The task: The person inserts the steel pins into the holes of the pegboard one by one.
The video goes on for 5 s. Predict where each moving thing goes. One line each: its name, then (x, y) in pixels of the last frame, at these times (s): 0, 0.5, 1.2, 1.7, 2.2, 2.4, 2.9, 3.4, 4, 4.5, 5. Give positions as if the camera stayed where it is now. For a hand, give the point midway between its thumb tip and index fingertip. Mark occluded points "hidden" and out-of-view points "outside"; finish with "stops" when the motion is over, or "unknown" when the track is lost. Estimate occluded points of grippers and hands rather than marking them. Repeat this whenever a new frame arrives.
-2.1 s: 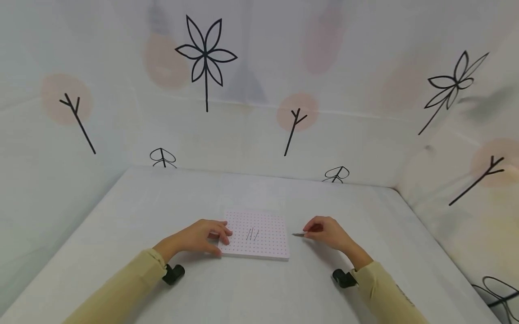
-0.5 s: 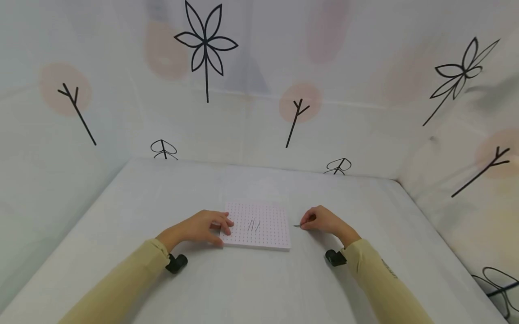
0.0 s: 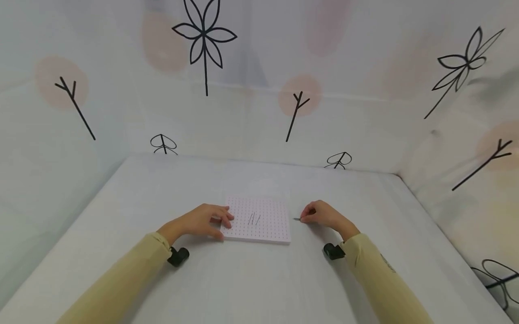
thin steel pin: hidden (302, 218) (293, 209) (287, 211) (278, 217) (275, 220) (268, 223) (259, 226) (252, 225) (250, 224) (248, 222)
right hand: (309, 221) (309, 217) (302, 210) (296, 209) (288, 214) (284, 217) (276, 222) (268, 225) (260, 226) stops

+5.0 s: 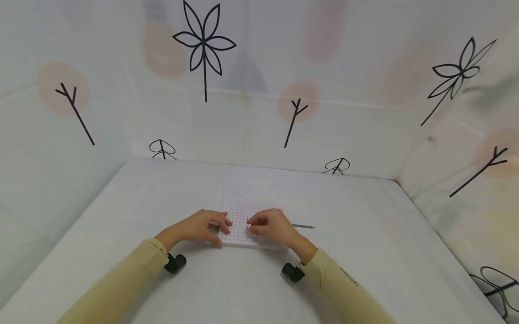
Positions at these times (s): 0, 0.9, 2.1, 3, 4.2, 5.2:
right hand: (256, 230) (276, 233) (297, 230) (310, 227) (307, 227) (301, 214)

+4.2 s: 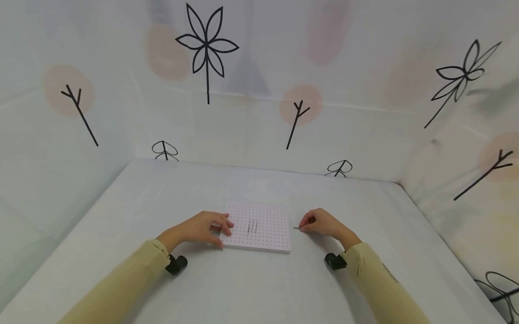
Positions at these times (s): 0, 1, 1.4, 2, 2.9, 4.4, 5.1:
thin steel pin: hidden (294, 218) (286, 219) (279, 224) (265, 231) (252, 234) (252, 233)
right hand: (309, 229) (303, 216) (296, 216) (288, 221) (275, 228) (261, 234) (275, 235)

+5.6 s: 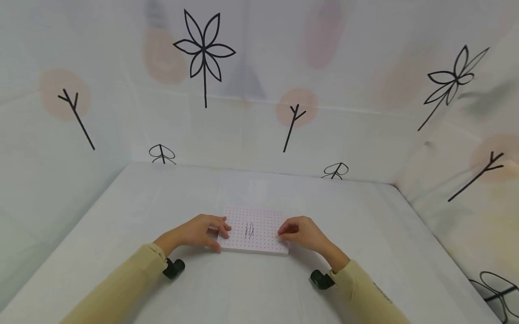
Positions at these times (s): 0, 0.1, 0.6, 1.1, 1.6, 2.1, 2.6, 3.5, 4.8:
thin steel pin: hidden hidden hidden hidden hidden hidden (297, 231) (288, 222) (261, 233)
right hand: (287, 237) (289, 237) (299, 236) (307, 232) (307, 231) (305, 232) (305, 232) (295, 220) (270, 229)

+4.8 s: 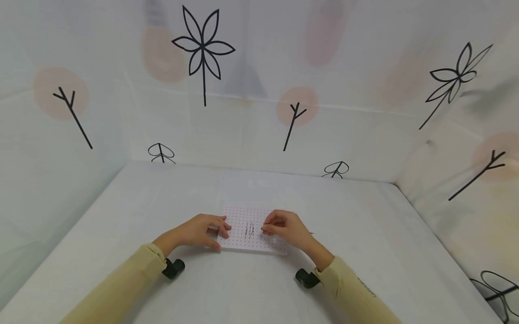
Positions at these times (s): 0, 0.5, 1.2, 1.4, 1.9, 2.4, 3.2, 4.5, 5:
right hand: (271, 229) (263, 229) (263, 237) (267, 236) (281, 236) (292, 236) (306, 234) stops

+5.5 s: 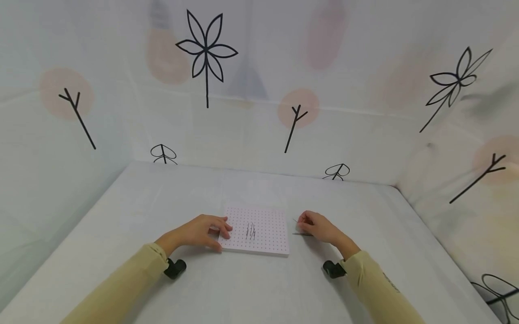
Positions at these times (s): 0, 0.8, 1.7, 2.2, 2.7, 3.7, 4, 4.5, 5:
thin steel pin: (297, 222) (287, 226) (271, 230) (263, 234) stops
right hand: (307, 226) (295, 223) (281, 226) (273, 230) (267, 232) (267, 231) (266, 234) (273, 236) (291, 237)

